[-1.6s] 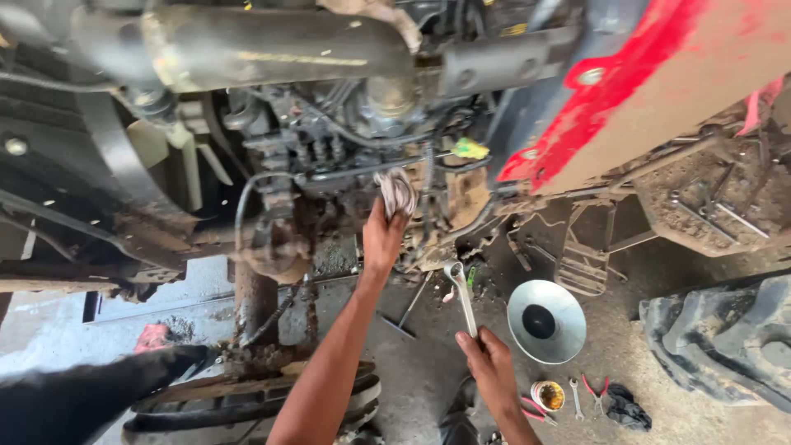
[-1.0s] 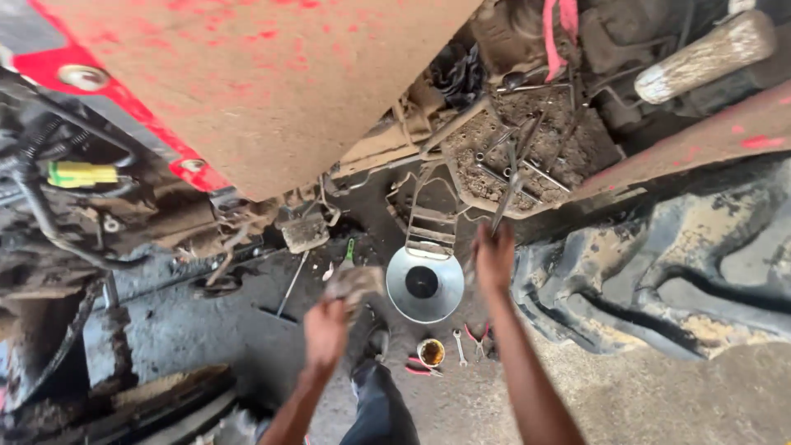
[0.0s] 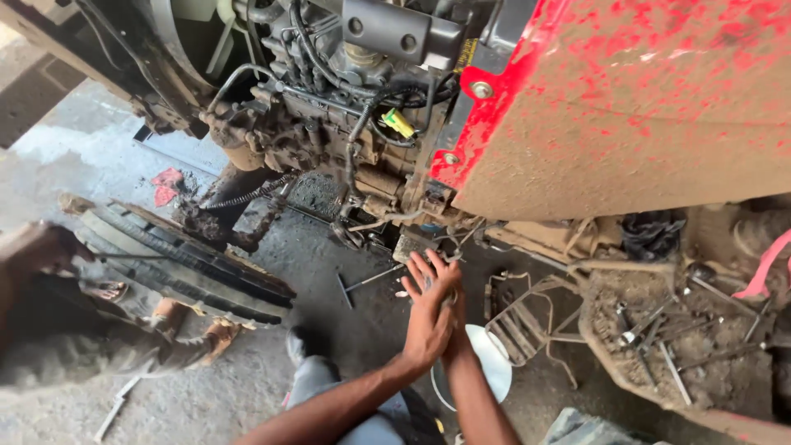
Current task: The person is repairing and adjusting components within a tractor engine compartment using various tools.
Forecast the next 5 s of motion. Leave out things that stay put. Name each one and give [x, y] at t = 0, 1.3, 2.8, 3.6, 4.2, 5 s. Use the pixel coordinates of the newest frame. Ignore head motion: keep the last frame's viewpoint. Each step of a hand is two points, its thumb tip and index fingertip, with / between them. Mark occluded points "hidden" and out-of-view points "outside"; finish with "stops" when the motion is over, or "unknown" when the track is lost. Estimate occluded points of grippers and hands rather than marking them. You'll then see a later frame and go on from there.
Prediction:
dirty white rag: [446, 300] [312, 120] [313, 148] [349, 138] hidden hidden
black wiring harness with yellow-green connector: [367, 116] [331, 97] [344, 87] [362, 100] [369, 108] [363, 99]
left hand: [447, 307]/[457, 276] [322, 93]/[340, 97] [314, 111]/[328, 113] [349, 139]/[355, 123] [400, 152]/[402, 163] [350, 184]/[351, 191]
right hand: [457, 269]/[429, 253] [326, 157]/[329, 160] [338, 98]/[343, 82] [358, 114]/[363, 100] [361, 127]/[369, 114] [348, 107]/[375, 115]

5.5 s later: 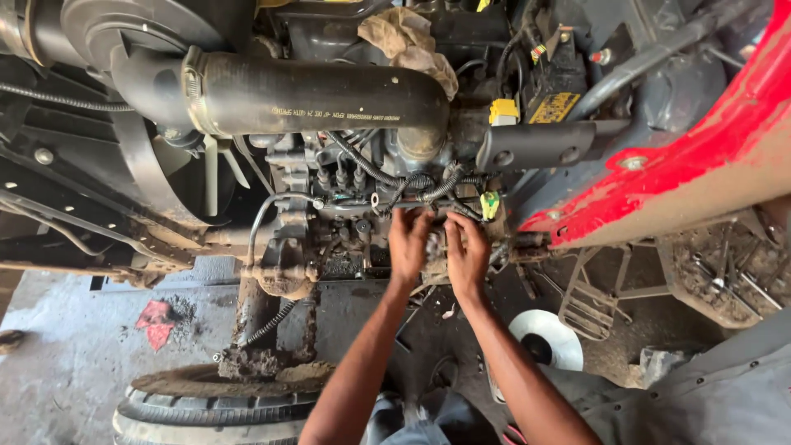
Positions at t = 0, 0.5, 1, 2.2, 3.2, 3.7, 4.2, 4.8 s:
black wiring harness with yellow-green connector: [440, 192] [439, 197] [440, 197] [441, 191] [441, 196] [442, 199] [448, 203] [456, 213]
left hand: [427, 210]/[421, 197] [450, 220]/[444, 228] [436, 233]/[431, 230] [432, 206]/[428, 193] [427, 213]/[422, 194] [428, 230]/[423, 212] [436, 207]/[433, 194] [444, 194]/[437, 188]
right hand: [449, 224]/[449, 211] [459, 211]/[454, 206] [460, 230]/[461, 222] [463, 221]/[461, 212] [470, 218]/[471, 212] [474, 225]/[482, 218] [484, 220]/[495, 206] [487, 231]/[500, 219]

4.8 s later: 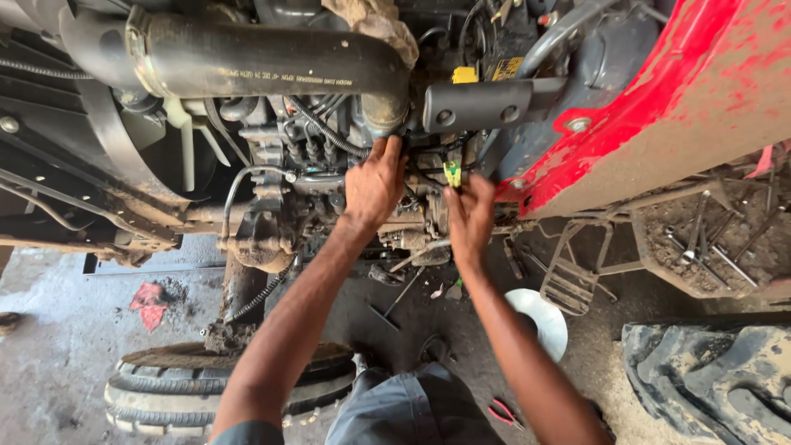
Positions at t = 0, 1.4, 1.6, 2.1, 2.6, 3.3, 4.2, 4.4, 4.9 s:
dirty white rag: hidden hidden hidden hidden hidden [387, 272] [420, 268] [425, 258] [413, 244]
black wiring harness with yellow-green connector: [417, 173] [400, 155] [399, 155] [397, 152] [393, 147] [410, 174] [433, 179] [432, 180] [422, 178]
left hand: [403, 154]/[395, 148] [380, 166]/[384, 166] [384, 166]/[388, 166] [383, 168]/[369, 156] [373, 155]/[360, 147] [398, 220]/[394, 212] [433, 226]/[430, 231] [436, 219]/[430, 224] [419, 224]/[407, 209]
right hand: [448, 190]/[462, 179] [410, 181]/[409, 173] [416, 172]/[417, 158] [401, 178]/[398, 163] [391, 190]/[392, 186] [416, 246]/[413, 233] [471, 175]/[472, 171] [468, 176]/[476, 182] [439, 245]/[443, 235]

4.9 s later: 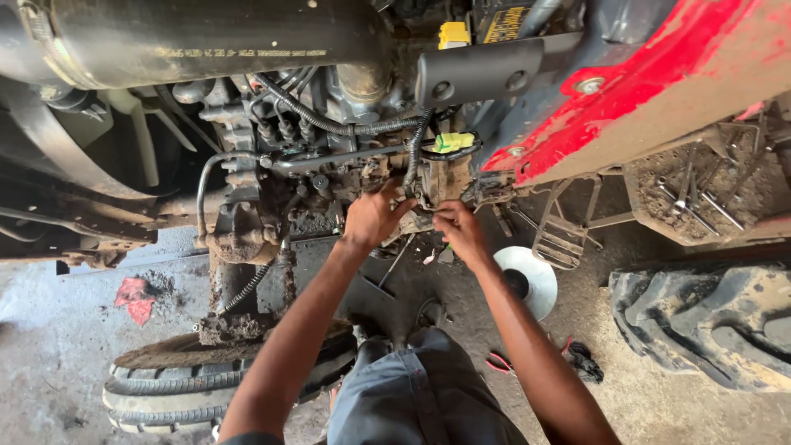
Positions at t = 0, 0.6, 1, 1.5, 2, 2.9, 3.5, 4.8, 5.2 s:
dirty white rag: [409, 221] [471, 237] [514, 248] [521, 265] [469, 250] hidden hidden [432, 267] [428, 264]
small metal box with attached line: hidden hidden [461, 213] [461, 213] [461, 213] [474, 260] [477, 269] [416, 240] [418, 237]
left hand: [414, 200]/[400, 184] [424, 231]/[427, 215] [496, 250]/[514, 246] [518, 245]/[518, 244] [463, 240]/[445, 221] [434, 228]/[436, 198] [449, 144]/[449, 132] [419, 245]/[422, 237] [414, 241]/[427, 249]
right hand: [436, 218]/[439, 207] [438, 237]/[423, 231] [524, 252]/[525, 231] [542, 240]/[528, 230] [484, 207]/[490, 189] [498, 221]/[491, 233] [493, 236]/[486, 242] [451, 213]/[430, 216] [464, 216]/[442, 215]

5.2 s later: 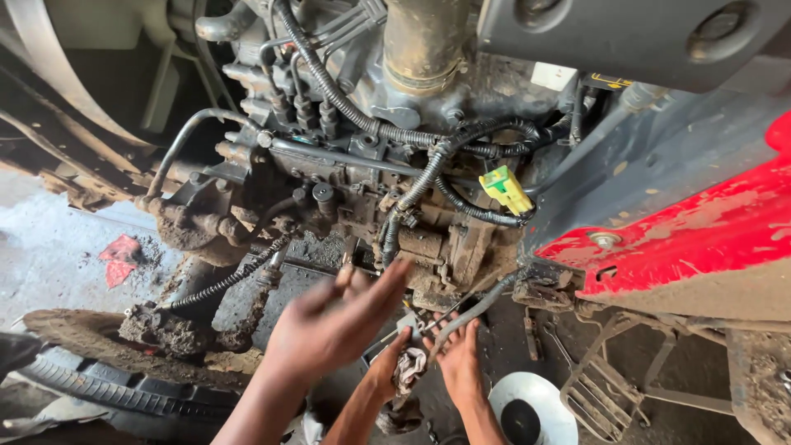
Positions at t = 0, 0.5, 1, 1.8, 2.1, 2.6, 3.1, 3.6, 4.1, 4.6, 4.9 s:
dirty white rag: [410, 366] [426, 350] [407, 394] outside outside outside hidden hidden hidden hidden [453, 258]
open-ended silver spanner: hidden hidden hidden hidden hidden hidden [673, 417] [542, 245] [596, 249] [559, 222] [554, 230]
black wiring harness with yellow-green connector: [425, 179] [425, 179] [425, 179] hidden hidden hidden [417, 178] [406, 194] [406, 203] [411, 199] [416, 200]
small metal box with attached line: [410, 326] [421, 308] [462, 309] [532, 310] [532, 310] hidden hidden hidden hidden hidden hidden
left hand: [406, 328]/[417, 345] [424, 314]/[433, 329] [394, 359]/[404, 348] outside outside [724, 424]/[750, 417] [548, 191]/[491, 154] [501, 203]/[461, 178] [498, 210]/[478, 191] [481, 200]/[476, 173] [469, 190]/[487, 167]
right hand: [478, 324]/[451, 311] [439, 323]/[436, 319] [434, 327]/[430, 325] outside outside [789, 388]/outside [720, 444]/[715, 443] [560, 240]/[548, 196] [565, 210]/[559, 192] [539, 216]/[539, 193] [535, 227]/[537, 209]

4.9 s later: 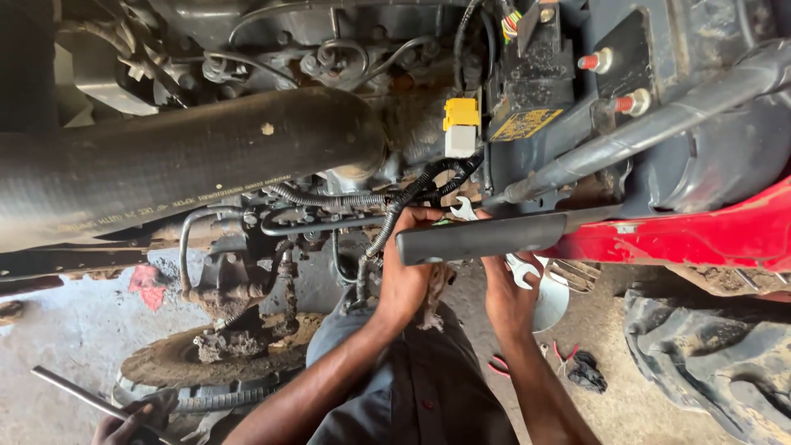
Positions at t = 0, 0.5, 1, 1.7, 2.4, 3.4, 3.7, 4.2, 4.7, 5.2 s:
open-ended silver spanner: [494, 242] [500, 241] [487, 225] [486, 234] [481, 246] hidden hidden hidden hidden [455, 220]
left hand: [431, 240]/[437, 217] [423, 236]/[433, 222] [430, 228]/[432, 217] [441, 225]/[445, 220] [437, 244]/[440, 240] [448, 249]/[426, 231] [445, 250]/[417, 232] [443, 251]/[428, 227] [443, 253]/[431, 229] [445, 254]/[426, 223]
right hand: [482, 246]/[480, 227] [487, 241]/[489, 221] [483, 227]/[477, 210] [477, 238]/[476, 215] [475, 244]/[471, 233] [496, 233]/[489, 240] [496, 232]/[488, 240] [502, 229]/[486, 216] [488, 232]/[479, 245] [479, 231]/[469, 217]

